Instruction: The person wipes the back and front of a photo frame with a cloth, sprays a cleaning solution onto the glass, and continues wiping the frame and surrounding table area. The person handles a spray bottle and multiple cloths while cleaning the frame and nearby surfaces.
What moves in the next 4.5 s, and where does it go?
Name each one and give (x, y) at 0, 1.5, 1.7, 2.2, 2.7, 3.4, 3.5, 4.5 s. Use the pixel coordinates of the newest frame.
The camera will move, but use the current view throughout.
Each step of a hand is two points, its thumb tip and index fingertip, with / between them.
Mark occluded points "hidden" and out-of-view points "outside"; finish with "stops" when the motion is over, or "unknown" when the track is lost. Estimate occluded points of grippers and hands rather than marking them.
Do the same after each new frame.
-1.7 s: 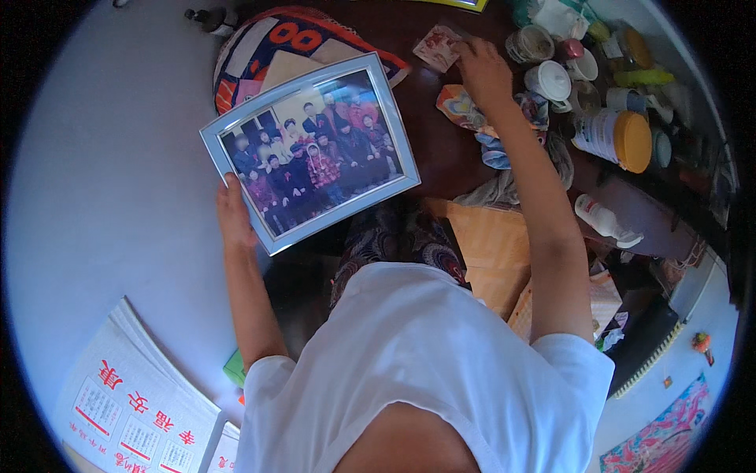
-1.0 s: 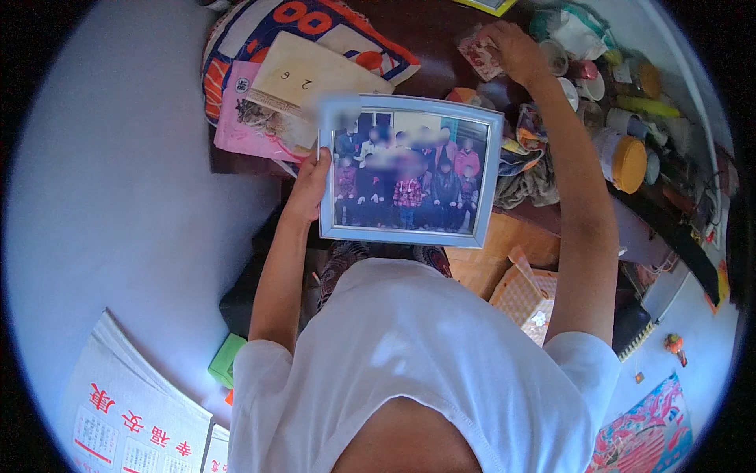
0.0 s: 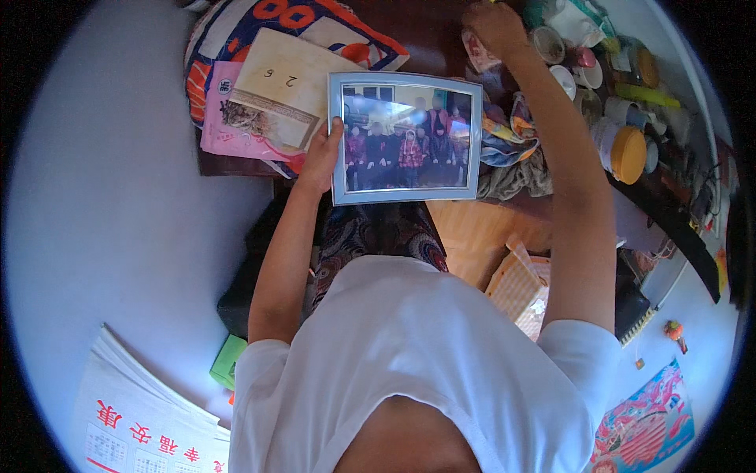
small pink baby photo: (478, 51) (405, 177) (405, 177) (402, 176) (402, 177) (406, 178) stops
right hand: (477, 32)/(471, 23) (412, 171)/(416, 143) (412, 171)/(420, 146) (407, 175)/(409, 148) (409, 171)/(403, 147) (421, 169)/(419, 146) (422, 170)/(420, 147) (433, 174)/(426, 145)

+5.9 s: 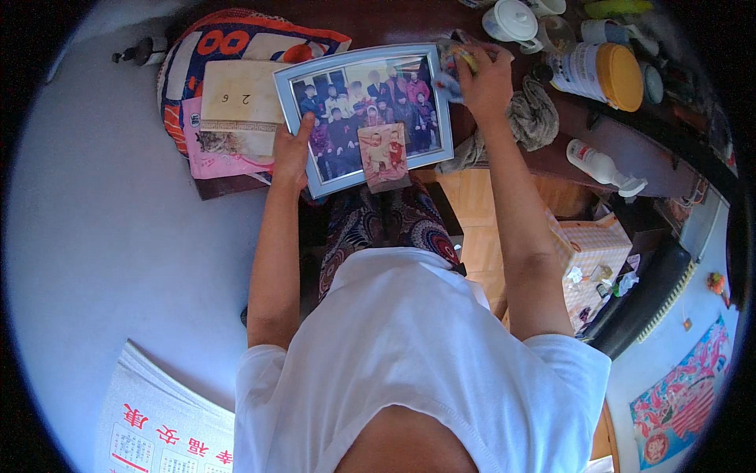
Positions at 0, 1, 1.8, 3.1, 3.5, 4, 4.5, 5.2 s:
light blue framed group photo: (366, 116) (363, 115) (363, 113) (463, 14) (540, 27) (584, 71) (522, 52) (487, 42)
small pink baby photo: (384, 156) (381, 156) (382, 155) (469, 113) (532, 127) (554, 164) (534, 140) (537, 107)
multicolored cloth: (461, 67) (470, 79) (471, 82) (528, 143) (537, 139) (548, 129) (531, 121) (492, 116)
left hand: (311, 111)/(313, 111) (308, 109)/(310, 110) (304, 108)/(306, 107) (217, 55)/(232, 9) (184, 75)/outside (281, 204)/(256, 68) (246, 227)/(222, 100) (225, 156)/(231, 59)
right hand: (455, 66)/(454, 51) (449, 88)/(447, 76) (462, 83)/(461, 67) (588, 165)/(594, 143) (566, 167)/(595, 158) (569, 175)/(606, 161) (568, 155)/(601, 139) (519, 140)/(528, 116)

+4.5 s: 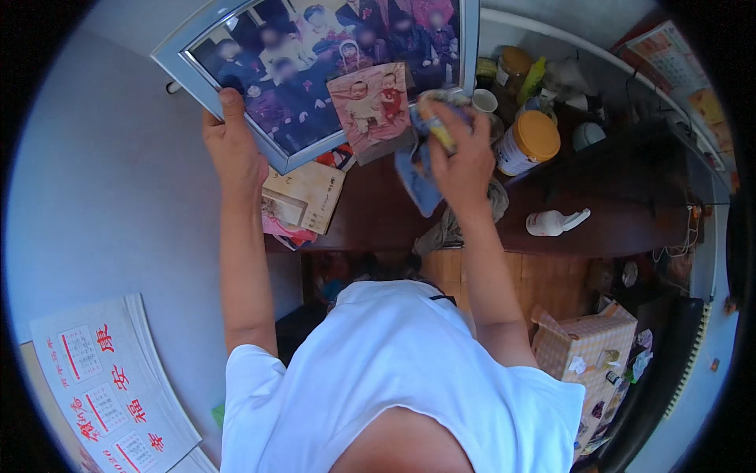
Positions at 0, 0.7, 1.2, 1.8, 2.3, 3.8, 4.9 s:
light blue framed group photo: (331, 61) (333, 68) (333, 68) (346, 121) (366, 119) (485, 132) (448, 93)
small pink baby photo: (371, 110) (376, 95) (374, 92) (306, 160) (301, 147) (429, 142) (383, 124)
multicolored cloth: (432, 144) (425, 167) (331, 207) (389, 185) stops
red basket with patterned bag and books: (302, 199) (302, 199) (302, 199) (302, 199) (302, 199) (261, 156) (279, 178)
left hand: (226, 88)/(236, 81) (230, 89)/(244, 78) (253, 96)/(262, 92) (268, 153)/(262, 139) (258, 133)/(255, 112) (231, 142)/(230, 141) (247, 219)/(246, 220)
right hand: (437, 137)/(439, 104) (421, 159)/(420, 135) (329, 202)/(317, 172) (392, 95)/(404, 71) (395, 100)/(410, 90) (510, 143)/(524, 141) (469, 104)/(484, 88)

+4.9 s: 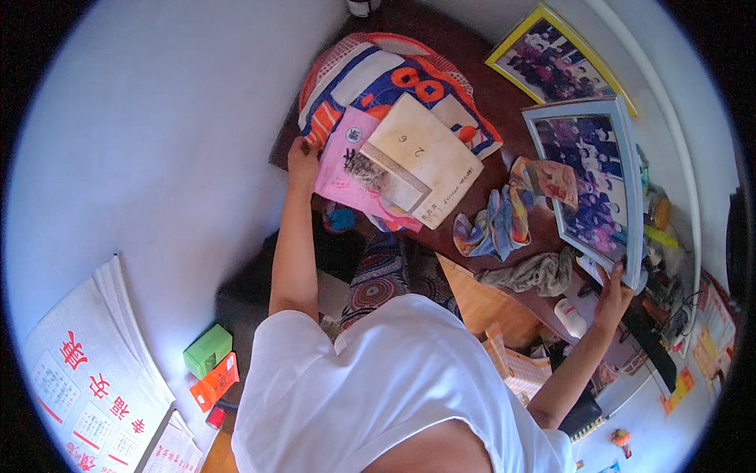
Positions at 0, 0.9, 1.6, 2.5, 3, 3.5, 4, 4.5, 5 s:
light blue framed group photo: (591, 187) (573, 132) (555, 94) (555, 90) (542, 90) (543, 94) (562, 87) stops
small pink baby photo: (545, 181) (543, 143) (534, 106) (537, 99) stops
multicolored cloth: (496, 219) (496, 219) (496, 219) (496, 219) (496, 219) (496, 219) (511, 218) (482, 188) (482, 188)
gray cloth: (532, 274) (532, 274) (532, 274) (532, 274) (532, 274) (528, 272) (534, 238) (506, 133) (443, 53)
dark pump bottle: (363, 6) (363, 6) (363, 6) (363, 6) (363, 6) (363, 6) (363, 6) (363, 6) outside
red basket with patterned bag and books: (396, 130) (385, 144) stops
left hand: (316, 143)/(311, 140) (376, 88)/(360, 63) (510, 47)/(506, 33) (511, 39)/(505, 22) (502, 48)/(494, 28) (511, 47)/(498, 23) (500, 237)/(520, 220) (449, 107)/(429, 82) (391, 1)/outside
right hand: (618, 265)/(629, 254) (615, 203)/(616, 196) (606, 137)/(605, 134) (616, 127)/(624, 123) (594, 216)/(603, 212) (526, 272)/(561, 268) (530, 240)/(552, 236) (503, 151)/(511, 129) (443, 64)/(453, 47)

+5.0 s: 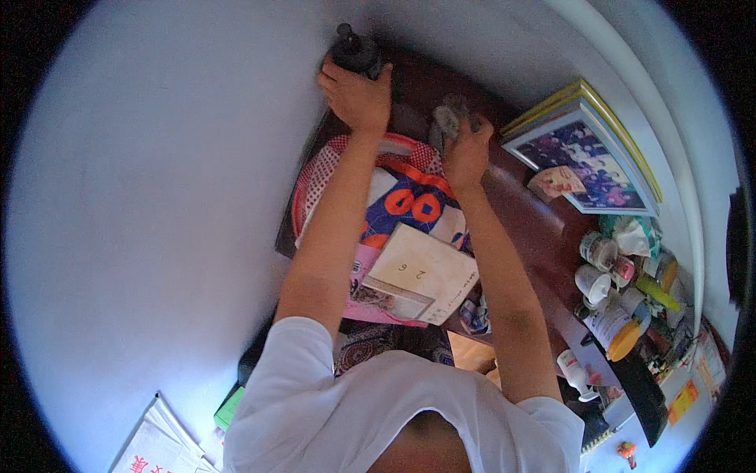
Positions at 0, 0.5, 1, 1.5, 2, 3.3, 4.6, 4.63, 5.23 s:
gray cloth: (450, 123) (413, 75) (342, 99) (362, 82) (354, 95) (480, 173) (563, 328) (563, 335) (523, 440)
dark pump bottle: (356, 57) (338, 85) (290, 143) (296, 152) (291, 146) (355, 143) (523, 309) (529, 318) (529, 418)
left hand: (387, 69)/(330, 57) (370, 95)/(312, 83) (328, 155)/(255, 145) (330, 168)/(257, 144) (318, 166)/(248, 137) (364, 160)/(302, 120) (508, 321)/(514, 271) (512, 331)/(525, 285) (511, 416)/(536, 402)
right hand: (450, 139)/(462, 117) (414, 89)/(427, 66) (352, 111)/(348, 89) (379, 89)/(371, 67) (370, 102)/(361, 82) (482, 188)/(476, 162) (546, 333)/(566, 321) (545, 341)/(564, 329) (517, 447)/(524, 436)

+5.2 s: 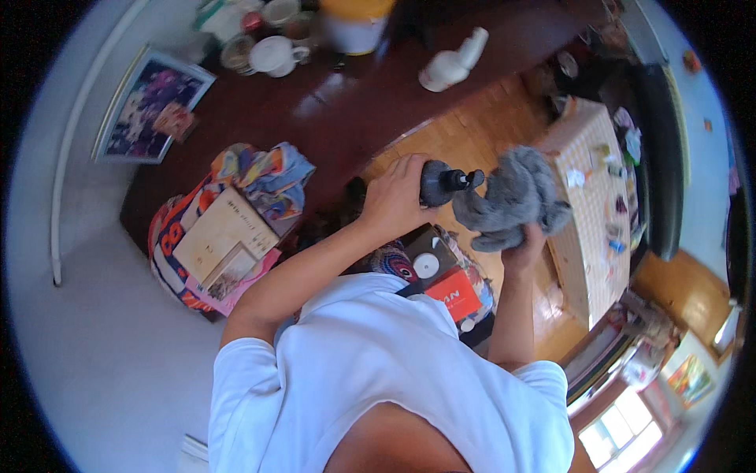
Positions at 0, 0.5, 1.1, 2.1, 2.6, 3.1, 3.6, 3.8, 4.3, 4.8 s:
gray cloth: (513, 199) (503, 210) (550, 205) (492, 186) (502, 185) (527, 209) (522, 221) (507, 235) (521, 229) (519, 228)
dark pump bottle: (435, 183) (453, 205) (447, 187) (468, 181) (471, 210) (491, 219) (484, 227) (477, 223) (494, 220) (506, 201)
left hand: (436, 205)/(427, 160) (454, 225)/(457, 185) (448, 203)/(443, 166) (466, 200)/(459, 160) (477, 233)/(473, 183) (446, 236)/(462, 228) (452, 271)/(453, 220) (454, 260)/(444, 202) (472, 260)/(471, 204) (481, 229)/(489, 196)
right hand: (524, 213)/(526, 188) (520, 205)/(525, 193) (567, 207)/(561, 191) (490, 191)/(498, 173) (496, 207)/(507, 177) (541, 211)/(522, 183) (536, 217)/(515, 196) (530, 213)/(509, 194) (542, 210)/(520, 189) (551, 198)/(527, 182)

